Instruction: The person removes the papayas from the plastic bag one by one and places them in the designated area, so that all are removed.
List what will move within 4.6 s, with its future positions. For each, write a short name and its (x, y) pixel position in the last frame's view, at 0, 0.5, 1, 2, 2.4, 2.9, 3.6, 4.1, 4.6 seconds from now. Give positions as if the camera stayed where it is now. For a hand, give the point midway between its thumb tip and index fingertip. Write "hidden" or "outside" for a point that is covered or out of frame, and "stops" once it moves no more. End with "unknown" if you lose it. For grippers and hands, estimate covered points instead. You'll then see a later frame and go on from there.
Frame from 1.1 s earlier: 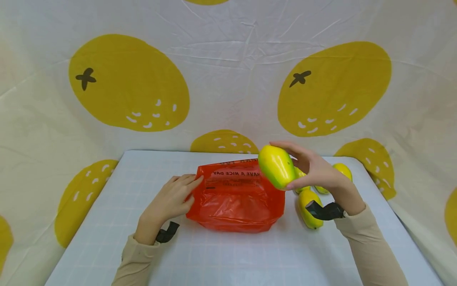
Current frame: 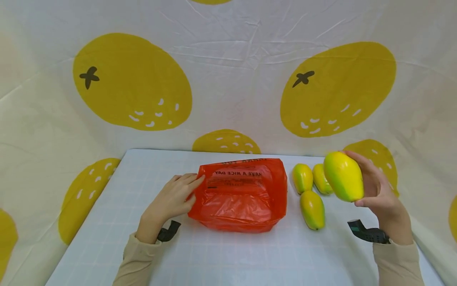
yellow-green papaya: (344, 176) (355, 189) (350, 198) (339, 211) (336, 211) stops
right hand: (352, 178) (363, 191) (358, 200) (343, 211) (341, 211) (340, 211) (340, 211) (339, 210) (343, 210)

